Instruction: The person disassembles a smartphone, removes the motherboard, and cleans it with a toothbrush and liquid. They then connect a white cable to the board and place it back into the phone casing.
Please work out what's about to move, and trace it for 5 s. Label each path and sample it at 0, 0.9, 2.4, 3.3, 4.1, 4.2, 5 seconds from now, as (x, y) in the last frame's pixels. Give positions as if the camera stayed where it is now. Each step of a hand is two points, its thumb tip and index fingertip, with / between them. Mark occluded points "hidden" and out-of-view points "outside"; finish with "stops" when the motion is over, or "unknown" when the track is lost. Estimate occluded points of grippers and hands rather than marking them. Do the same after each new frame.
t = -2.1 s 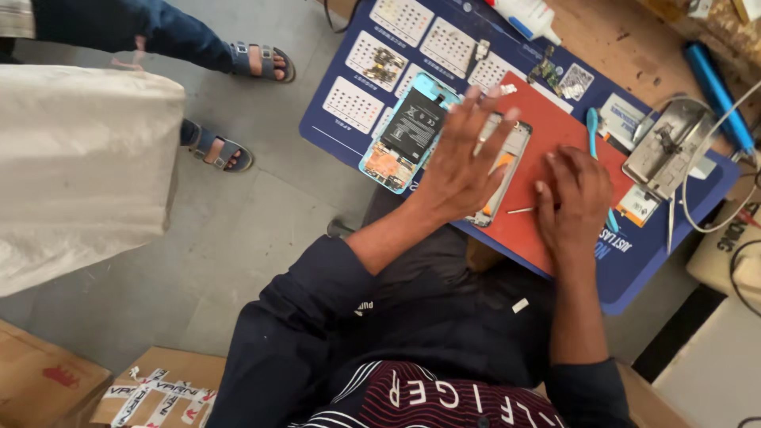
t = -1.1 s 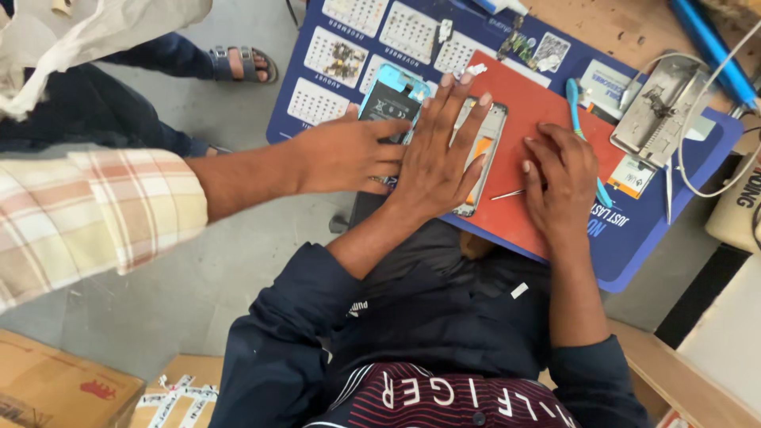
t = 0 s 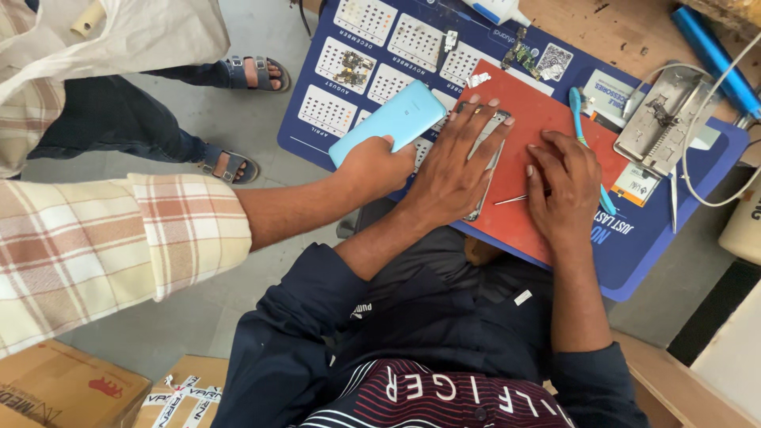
metal tweezers: (518, 199) (518, 199) (518, 199) (518, 199) (518, 199) (518, 199) (549, 201)
left hand: (489, 167)/(507, 118) (494, 167)/(515, 122) (486, 167)/(506, 117) (489, 172)/(512, 130) (480, 172)/(503, 131) (480, 172)/(502, 130) (486, 186)/(488, 96)
right hand: (530, 168)/(533, 149) (533, 166)/(535, 146) (535, 166)/(536, 148) (538, 158)/(539, 154) (544, 151)/(545, 146) (547, 150)/(548, 145) (565, 189)/(574, 174)

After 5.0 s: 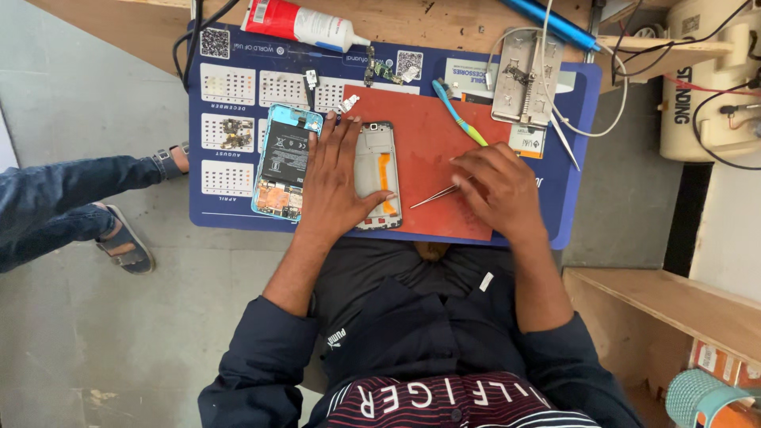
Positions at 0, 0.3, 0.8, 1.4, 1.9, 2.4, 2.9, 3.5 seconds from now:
metal tweezers: (447, 193) (446, 186) (452, 159) (451, 158) (448, 161) stops
left hand: (394, 198)/(356, 121) (397, 195)/(383, 136) (399, 193)/(391, 142) (396, 192)/(387, 143) (396, 192)/(389, 150) (400, 190)/(375, 125) (401, 188)/(379, 145) (382, 182)/(362, 124)
right hand: (455, 177)/(456, 162) (454, 189)/(458, 181) (457, 168)/(464, 161) (455, 167)/(462, 159) stops

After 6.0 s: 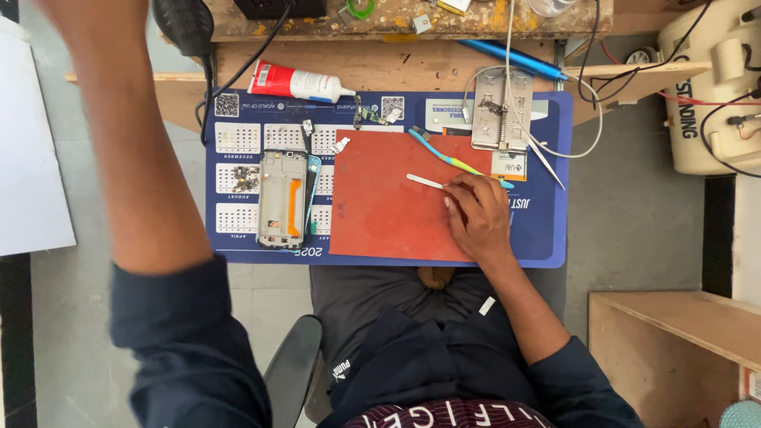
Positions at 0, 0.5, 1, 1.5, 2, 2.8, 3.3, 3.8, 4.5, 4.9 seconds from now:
blue and green toothbrush: (457, 163) (457, 163) (457, 163) (457, 163) (457, 163) (460, 165) (448, 221) (444, 227) (446, 221) (485, 175)
small black circuit board: hidden (379, 182) (416, 219) (416, 233) (421, 244) (382, 228) (387, 230) stops
right hand: (446, 198)/(445, 184) (449, 199)/(448, 187) (449, 199)/(449, 188) (450, 201)/(449, 190) (451, 202)/(449, 192) (462, 191)/(466, 177) (473, 221)/(453, 214) (472, 223)/(457, 217) (468, 220)/(454, 211) (514, 173)/(500, 171)

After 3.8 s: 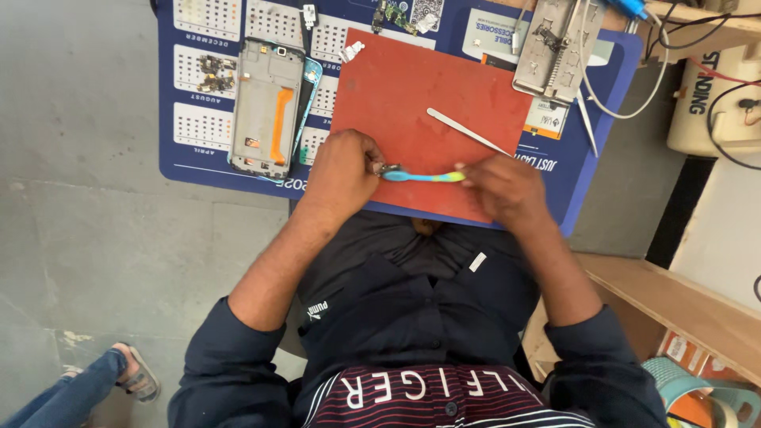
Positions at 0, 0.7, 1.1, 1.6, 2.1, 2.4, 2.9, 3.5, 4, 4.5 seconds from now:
blue and green toothbrush: (449, 177) (456, 172) (523, 126) (488, 110) stops
small black circuit board: (384, 169) (384, 170) (385, 171) (383, 165) (315, 121) (327, 123) (257, 151) (271, 145) (293, 166) (395, 161)
clear plastic bottle: hidden hidden hidden hidden outside (397, 166) (334, 189) (345, 198) hidden hidden
left hand: (373, 166)/(377, 165) (373, 167)/(378, 164) (375, 167)/(378, 164) (369, 160)/(374, 157) (307, 134)/(305, 101) (323, 142)/(316, 104) (249, 172)/(230, 138) (258, 167)/(241, 130) (293, 179)/(290, 152) (390, 170)/(400, 154)
right hand: (477, 176)/(464, 167) (474, 172)/(462, 159) (544, 127)/(531, 122) unknown

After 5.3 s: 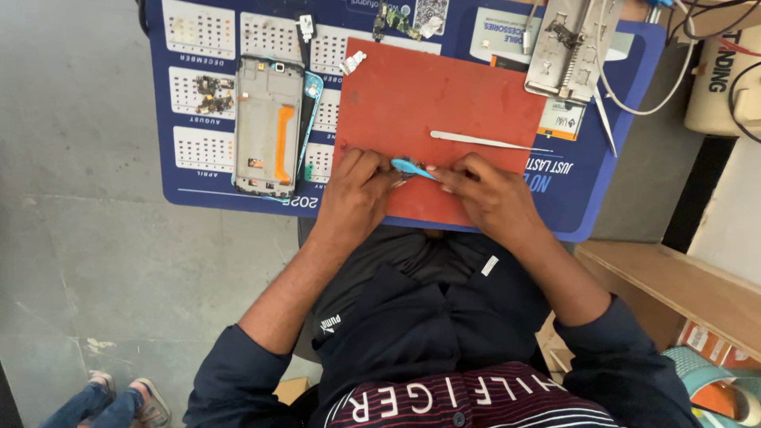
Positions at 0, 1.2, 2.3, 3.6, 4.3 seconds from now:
blue and green toothbrush: (442, 178) (476, 169) (530, 159) (621, 284) (619, 277)
small black circuit board: (401, 176) (411, 174) (416, 176) (507, 265) (507, 264)
left hand: (397, 182)/(399, 175) (398, 181)/(400, 178) (403, 186)/(402, 179) (483, 280)/(511, 259) (483, 280)/(513, 253)
right hand: (466, 185)/(436, 169) (484, 175)/(458, 163) (501, 169)/(503, 138) (541, 260)/(542, 236) (529, 260)/(538, 232)

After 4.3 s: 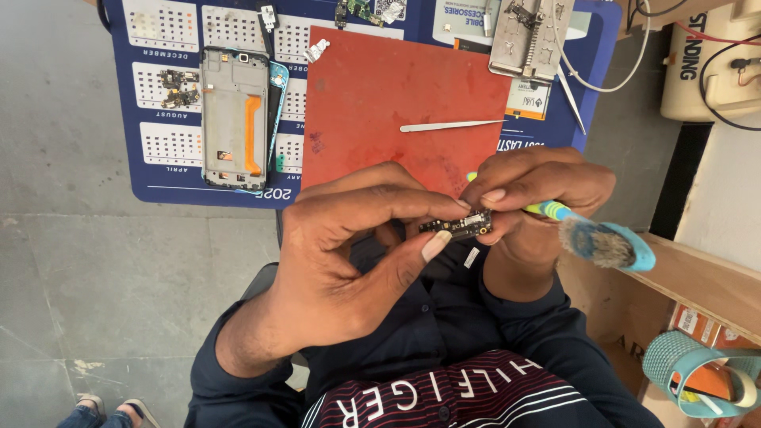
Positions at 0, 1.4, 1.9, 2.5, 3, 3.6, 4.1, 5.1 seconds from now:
blue and green toothbrush: (552, 210) (546, 208) (547, 209) (546, 209) (545, 210) (546, 212) (492, 179) (468, 192)
small black circuit board: (458, 225) (449, 226) (449, 226) (448, 226) (447, 224) (445, 223) (410, 189) (434, 187)
left hand: (431, 238)/(455, 205) (420, 236)/(444, 198) (419, 231)/(444, 194) unknown
right hand: (485, 224)/(491, 193) (477, 231)/(485, 195) (479, 230)/(485, 196) (477, 230)/(484, 196) (476, 222)/(486, 194) (483, 218)/(487, 190) (487, 198)/(471, 161) (483, 189)/(471, 158)

